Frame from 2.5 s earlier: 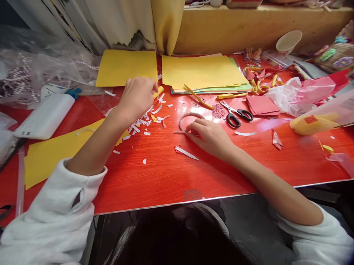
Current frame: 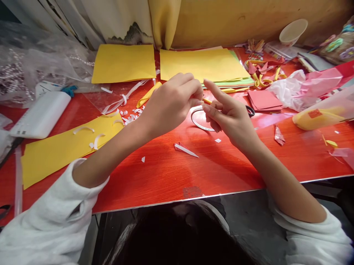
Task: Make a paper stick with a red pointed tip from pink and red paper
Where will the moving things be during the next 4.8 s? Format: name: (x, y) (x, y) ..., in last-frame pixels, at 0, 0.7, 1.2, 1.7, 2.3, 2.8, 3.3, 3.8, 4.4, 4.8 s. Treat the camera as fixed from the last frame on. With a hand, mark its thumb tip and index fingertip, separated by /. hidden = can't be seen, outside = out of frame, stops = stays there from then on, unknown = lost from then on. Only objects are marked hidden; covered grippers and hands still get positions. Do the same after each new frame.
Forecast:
thin roll of double-sided tape: (204, 117) (204, 109) (203, 116) (207, 118) (206, 111) (206, 116) (202, 111) stops
left hand: (199, 97)/(198, 105) (206, 102)/(208, 95) (205, 106)/(202, 103) (203, 100)/(201, 108) (192, 110)/(199, 108) (182, 132)/(186, 130) (179, 130)/(180, 130) (172, 122)/(172, 129) (164, 116)/(166, 119) (181, 148)/(180, 139)
right hand: (204, 108)/(196, 95) (207, 106)/(200, 110) (206, 107)/(198, 111) (206, 109)/(198, 115) (210, 108)/(199, 102) (202, 116)/(195, 99) (183, 129)/(185, 131) (183, 130)/(190, 135) (186, 127)/(189, 132) (186, 130)/(189, 133)

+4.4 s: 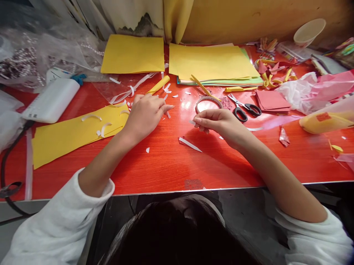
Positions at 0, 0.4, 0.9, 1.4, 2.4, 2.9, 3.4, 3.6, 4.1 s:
pale pink pointed paper stick: (190, 144) (190, 144) (188, 128) (189, 131) (189, 130) (189, 130) (190, 131) stops
small piece of white tape: (193, 122) (193, 122) (192, 123) (189, 126) (188, 128) (188, 129) (189, 130) (190, 129) hidden
left hand: (171, 108)/(172, 112) (185, 141)/(185, 133) (189, 129)/(190, 131) (188, 132)/(196, 130) (189, 132)/(197, 131) (192, 130)/(198, 131) (191, 130)/(198, 131) (190, 130)/(198, 130) (191, 129)/(198, 128)
right hand: (192, 120)/(195, 125) (192, 123)/(195, 126) (191, 121)/(193, 127) (187, 124)/(191, 129) stops

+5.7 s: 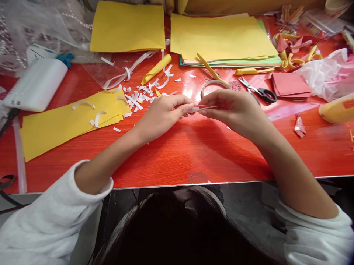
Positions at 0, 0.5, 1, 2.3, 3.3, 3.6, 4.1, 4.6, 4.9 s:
thin roll of double-sided tape: (216, 91) (216, 91) (216, 91) (216, 91) (216, 91) (206, 78) (195, 90) (196, 93) (199, 101)
pale pink pointed paper stick: (204, 108) (203, 108) (198, 111) (197, 109) (192, 122) stops
left hand: (194, 106)/(196, 113) (196, 108)/(196, 113) (194, 107)/(194, 117) (195, 106)/(190, 116) (192, 112)/(182, 121) (185, 91)/(183, 83) (193, 90)/(187, 79) (198, 98)/(192, 102) (195, 99)/(201, 94)
right hand: (199, 112)/(199, 110) (198, 113)/(199, 110) (197, 108)/(197, 110) (206, 95)/(204, 104) (209, 101)/(212, 103) (215, 93)/(212, 93) (206, 109)/(199, 108) (202, 106)/(192, 99) (206, 101)/(197, 105)

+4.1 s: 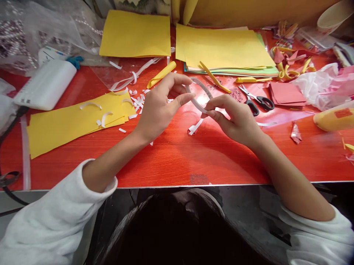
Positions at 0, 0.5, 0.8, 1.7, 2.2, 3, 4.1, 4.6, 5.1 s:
thin roll of double-sided tape: (200, 96) (201, 99) (203, 106) (212, 111) (219, 103) (217, 100) stops
small piece of white tape: hidden hidden hidden hidden (199, 103) (197, 104) (196, 118) (194, 121) (194, 122)
left hand: (198, 96)/(193, 85) (203, 103)/(197, 107) (201, 104)/(206, 100) (200, 112)/(205, 114) (196, 106)/(201, 112) (188, 106)/(198, 102) (190, 120)/(195, 121) (189, 121)/(195, 121) (185, 120)/(195, 117)
right hand: (209, 114)/(202, 112) (206, 111)/(197, 104) (210, 106)/(201, 110) (217, 100)/(209, 106) (214, 102)/(212, 84) (198, 113)/(203, 118) (199, 119)/(201, 123) stops

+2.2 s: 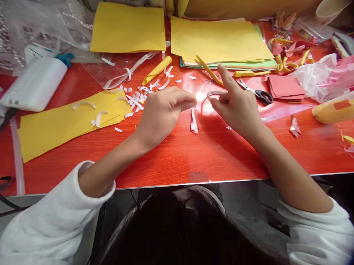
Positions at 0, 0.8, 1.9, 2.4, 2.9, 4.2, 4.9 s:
small piece of white tape: (196, 99) (195, 100) (194, 115) (192, 118) (192, 120) stops
left hand: (193, 103)/(199, 108) (185, 102)/(196, 98) (188, 117)/(193, 117) (186, 118)/(193, 117) (182, 117)/(192, 113) (184, 118)/(193, 114) (186, 117)/(193, 113)
right hand: (212, 98)/(210, 79) (195, 110)/(201, 114) (197, 115)/(199, 120) (200, 117)/(197, 122) (198, 117)/(197, 121) (194, 118)/(198, 122) (195, 118)/(205, 121)

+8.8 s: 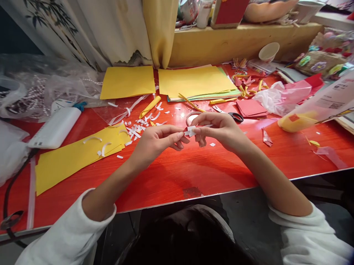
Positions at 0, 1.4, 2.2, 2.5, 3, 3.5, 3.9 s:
pale pink pointed paper stick: (192, 131) (193, 124) (190, 129) (190, 128) (195, 124) stops
left hand: (185, 135)/(189, 135) (189, 134)/(189, 140) (189, 141)/(191, 147) (189, 139)/(193, 146) (185, 143)/(192, 139) stops
right hand: (193, 131)/(193, 131) (189, 125)/(193, 133) (188, 131)/(182, 134) (189, 130)/(185, 134) (191, 125)/(190, 127) stops

